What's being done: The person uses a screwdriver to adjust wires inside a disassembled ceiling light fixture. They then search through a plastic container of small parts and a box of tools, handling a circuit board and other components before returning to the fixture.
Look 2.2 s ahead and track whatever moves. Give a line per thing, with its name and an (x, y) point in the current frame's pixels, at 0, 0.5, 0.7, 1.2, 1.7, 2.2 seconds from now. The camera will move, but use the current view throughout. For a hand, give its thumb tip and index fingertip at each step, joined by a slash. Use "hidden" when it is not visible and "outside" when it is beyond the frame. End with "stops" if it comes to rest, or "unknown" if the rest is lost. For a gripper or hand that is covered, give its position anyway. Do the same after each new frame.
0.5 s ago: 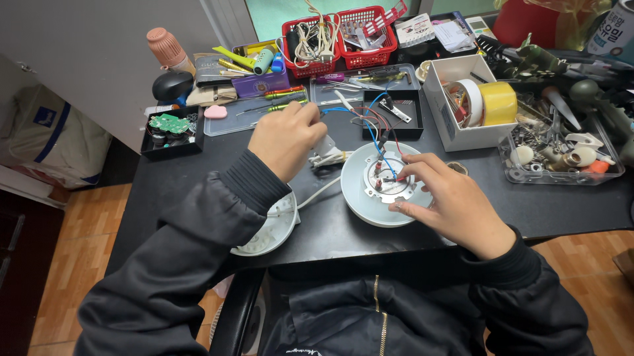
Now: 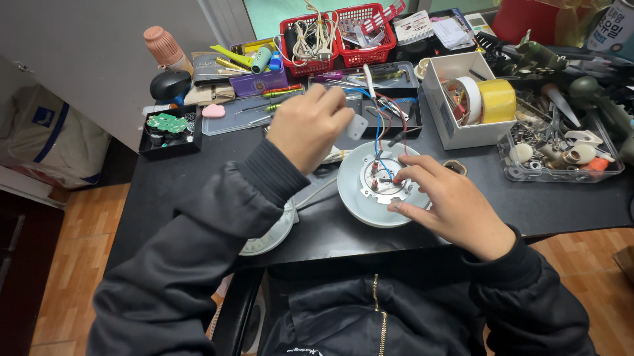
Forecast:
white plastic wired switch piece: (356, 126) (347, 152) (322, 160) (315, 171) (309, 185) hidden
left hand: (337, 111)/(339, 120) (331, 159)/(336, 143) (311, 157)/(318, 151) (304, 169)/(313, 166) (302, 180)/(310, 179) (310, 179)/(319, 176)
right hand: (398, 203)/(399, 181) (398, 204)/(400, 181) (399, 196)/(405, 182) (410, 189)/(399, 159) (425, 184)/(415, 150) (454, 207)/(459, 192)

